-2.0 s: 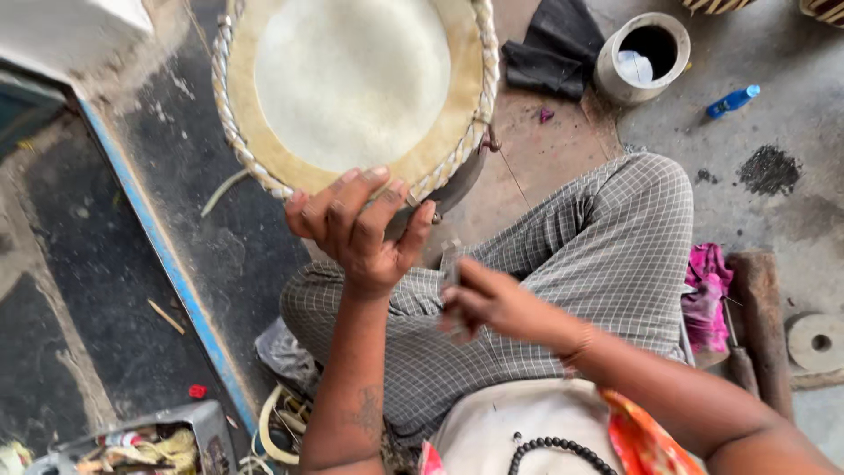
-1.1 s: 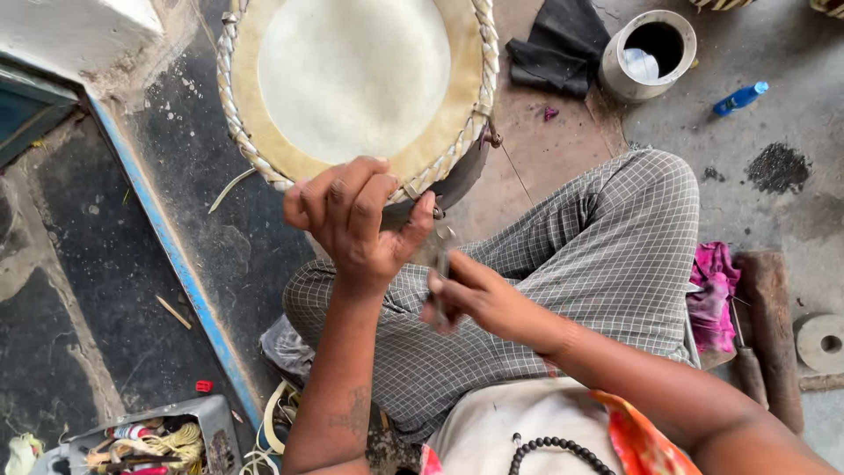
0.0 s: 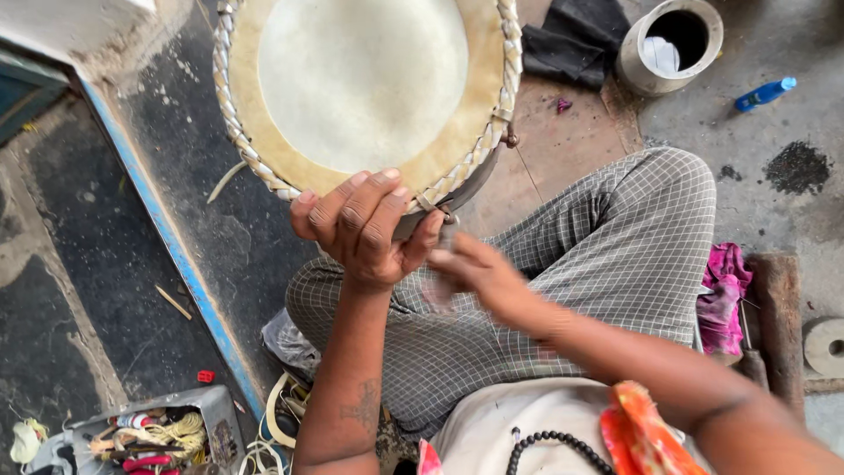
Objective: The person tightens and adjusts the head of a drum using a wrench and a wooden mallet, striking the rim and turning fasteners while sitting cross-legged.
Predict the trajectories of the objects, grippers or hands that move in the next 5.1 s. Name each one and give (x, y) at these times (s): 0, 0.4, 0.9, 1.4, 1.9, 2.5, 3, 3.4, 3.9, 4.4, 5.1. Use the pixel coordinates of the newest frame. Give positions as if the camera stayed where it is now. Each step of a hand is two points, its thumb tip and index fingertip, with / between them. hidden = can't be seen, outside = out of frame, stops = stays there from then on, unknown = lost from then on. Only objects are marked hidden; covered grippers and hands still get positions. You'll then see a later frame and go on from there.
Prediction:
drum with cream head and braided rim: (365, 86) (366, 98) (367, 96) (357, 88) (356, 93) (352, 88) (358, 75) (360, 100) (356, 70) (353, 87) (356, 87)
small steel wrench: (444, 264) (475, 261) (486, 232) (422, 245) (490, 251) (447, 276) (471, 242) (482, 268) (457, 246) (444, 279) (467, 254)
left hand: (436, 217)/(402, 200) (428, 215)/(399, 200) (428, 216)/(405, 200) (407, 211)/(400, 190) (404, 202)/(398, 186) (411, 220)/(402, 203) (421, 210)/(411, 196) (423, 220)/(411, 196) (420, 211)/(415, 187) (408, 210)/(404, 185) (406, 221)/(402, 200)
right hand: (440, 256)/(434, 254) (480, 269)/(473, 277) (478, 238)/(481, 251) (413, 237)/(404, 242) (491, 252)/(488, 265) (444, 260)/(436, 267) (469, 228)/(462, 253) (484, 273)/(480, 277) (447, 245)/(440, 252) (440, 284)/(436, 279) (471, 259)/(472, 270)

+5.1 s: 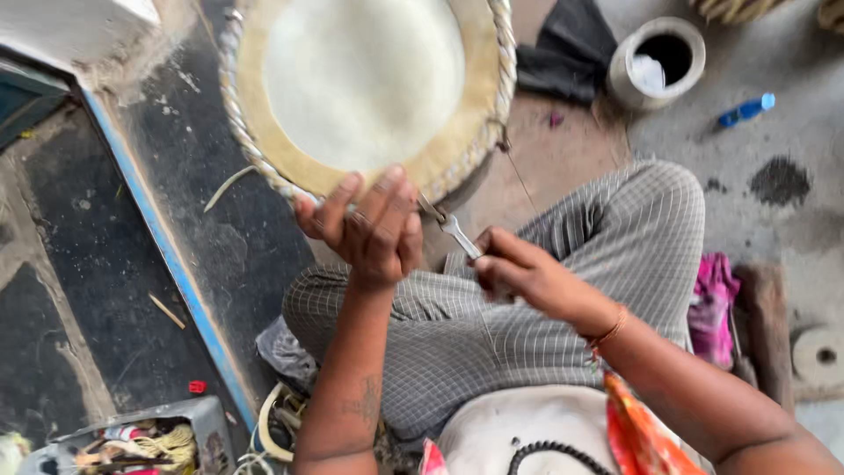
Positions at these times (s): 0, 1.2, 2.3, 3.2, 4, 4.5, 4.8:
drum with cream head and braided rim: (367, 87) (366, 74) (372, 70) (373, 108) (351, 78) stops
small steel wrench: (475, 253) (491, 226) (519, 266) (548, 304) (485, 228) (480, 188) (474, 190)
left hand: (415, 221)/(411, 200) (432, 219)/(422, 194) (421, 197)/(396, 175) (448, 169)/(448, 138) (438, 178)/(422, 159) (442, 184)/(427, 164) (443, 186)/(426, 163)
right hand: (478, 259)/(479, 269) (489, 219)/(500, 242) (518, 261)/(525, 286) (543, 308)/(539, 314) (484, 233)/(477, 240) (458, 203)/(471, 186) (452, 195)/(473, 185)

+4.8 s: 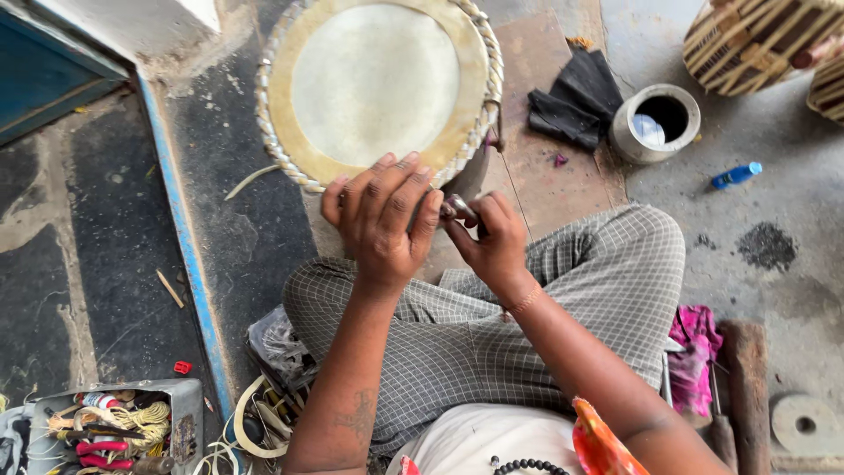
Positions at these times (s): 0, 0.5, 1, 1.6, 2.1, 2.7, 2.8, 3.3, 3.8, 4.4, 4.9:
drum with cream head and braided rim: (378, 95) (384, 93) (384, 93) (383, 96) (384, 94) (381, 98) (382, 97) (381, 99) (398, 115) (395, 114) (389, 121)
small steel wrench: (467, 215) (470, 216) (472, 213) (473, 222) (469, 213) (474, 215) (474, 214) (490, 223) (438, 285) (476, 238) (426, 277)
left hand: (440, 194)/(428, 173) (444, 192)/(434, 170) (445, 194)/(437, 172) (447, 192)/(436, 170) (447, 195)/(437, 171) (446, 197)/(436, 171) (446, 194)/(436, 171) (444, 197)/(434, 173) (430, 214)/(418, 192) (434, 225)/(415, 209) (428, 222)/(409, 205)
right hand: (447, 218)/(466, 209) (460, 224)/(472, 208) (447, 221)/(474, 208) (454, 227)/(474, 208) (446, 220)/(474, 208) (451, 221)/(473, 215) (450, 222)/(472, 212) (467, 234)/(480, 210) (430, 285)/(431, 284) (475, 236)/(476, 254) (415, 291)/(412, 284)

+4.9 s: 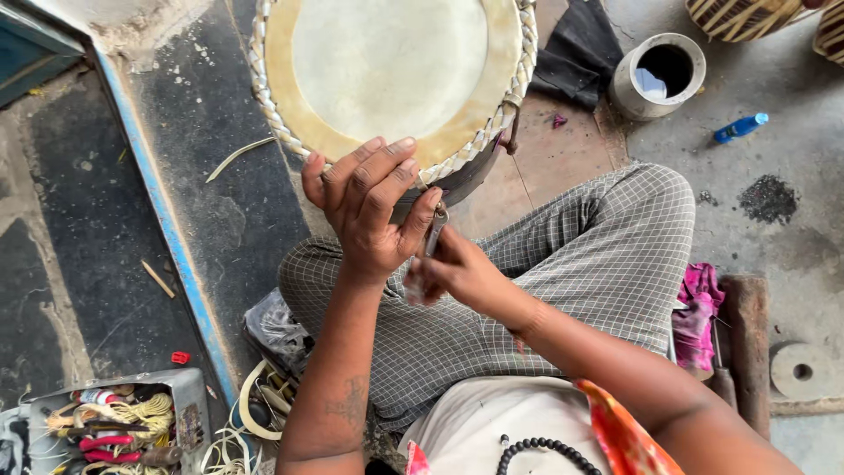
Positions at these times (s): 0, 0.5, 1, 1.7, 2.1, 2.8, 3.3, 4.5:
drum with cream head and braided rim: (392, 74) (394, 71) (403, 74) (391, 64) (400, 56) (396, 59) (392, 59) (397, 66)
small steel wrench: (430, 248) (484, 225) (491, 263) (432, 243) (469, 238) (430, 231) (477, 246) (419, 244)
left hand: (438, 190)/(416, 172) (438, 206)/(414, 186) (325, 173)/(328, 207) (436, 181)/(407, 156) (449, 185)/(416, 171) (443, 191)/(412, 172) (440, 192)/(411, 175) (444, 182)/(408, 171)
right hand: (419, 263)/(415, 255) (491, 221)/(495, 245) (495, 264)/(496, 283) (423, 256)/(419, 245) (462, 242)/(461, 258) (411, 230)/(396, 226) (479, 259)/(473, 268) (413, 235)/(406, 232)

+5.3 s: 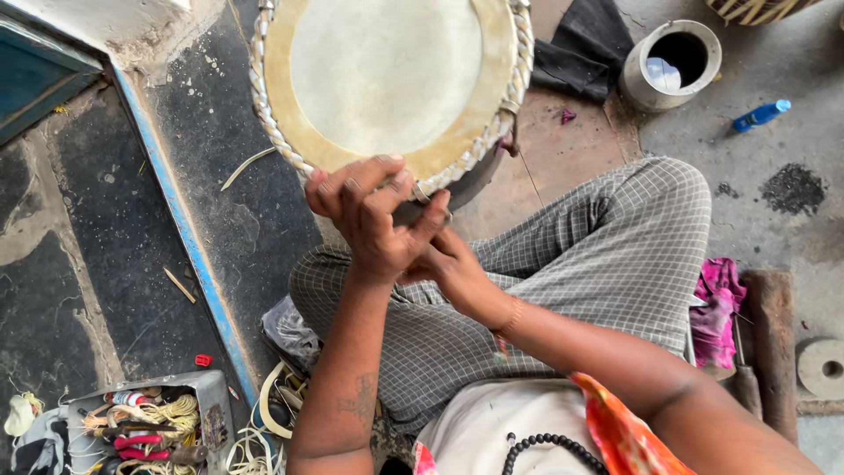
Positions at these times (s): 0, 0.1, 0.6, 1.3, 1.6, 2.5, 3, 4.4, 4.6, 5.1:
small steel wrench: (434, 237) (447, 245) (443, 274) (473, 273) (423, 246) (437, 238) (484, 256) (481, 244) (495, 236) (443, 248)
right hand: (416, 240)/(402, 235) (435, 249)/(435, 240) (439, 277)/(437, 276) (471, 284)/(469, 278) (412, 253)/(407, 240) (419, 241)/(409, 235) (481, 262)/(483, 270) (487, 251)/(488, 262) (498, 239)/(497, 253) (434, 251)/(427, 255)

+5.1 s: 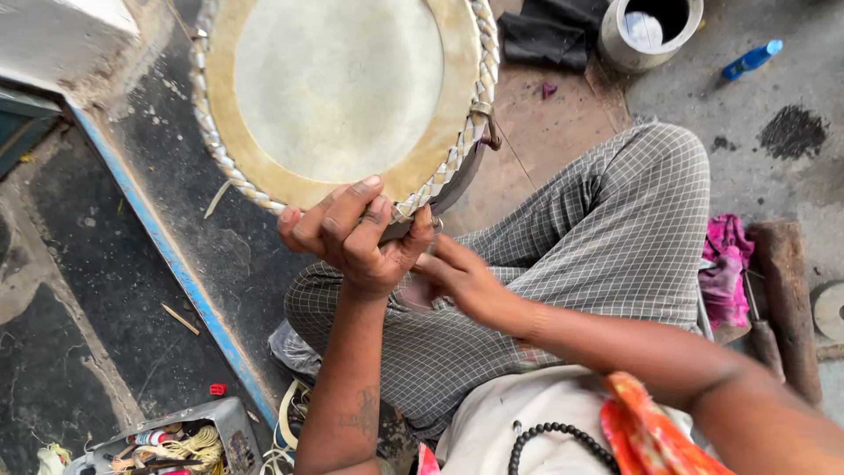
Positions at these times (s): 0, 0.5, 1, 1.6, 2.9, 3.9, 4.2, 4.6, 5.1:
drum with cream head and braided rim: (344, 92) (333, 104) (333, 97) (333, 90) (342, 113) (333, 111) (331, 96) (342, 96) (316, 90)
small steel wrench: (427, 253) (441, 277) (459, 217) (415, 254) (462, 243) (460, 248) (492, 265) (508, 256) (501, 269)
left hand: (425, 204)/(382, 209) (417, 204)/(378, 206) (418, 210)/(376, 217) (416, 205)/(375, 210) (430, 242)/(385, 246) (423, 225)/(378, 219) (403, 215)/(372, 182) (369, 220)/(264, 145) (369, 204)/(327, 140)
right hand: (419, 258)/(413, 262) (440, 289)/(439, 293) (464, 213)/(482, 238) (403, 258)/(391, 241) (468, 248)/(490, 268) (468, 249)/(475, 269) (495, 267)/(497, 287) (509, 259)/(508, 278) (501, 271)/(494, 284)

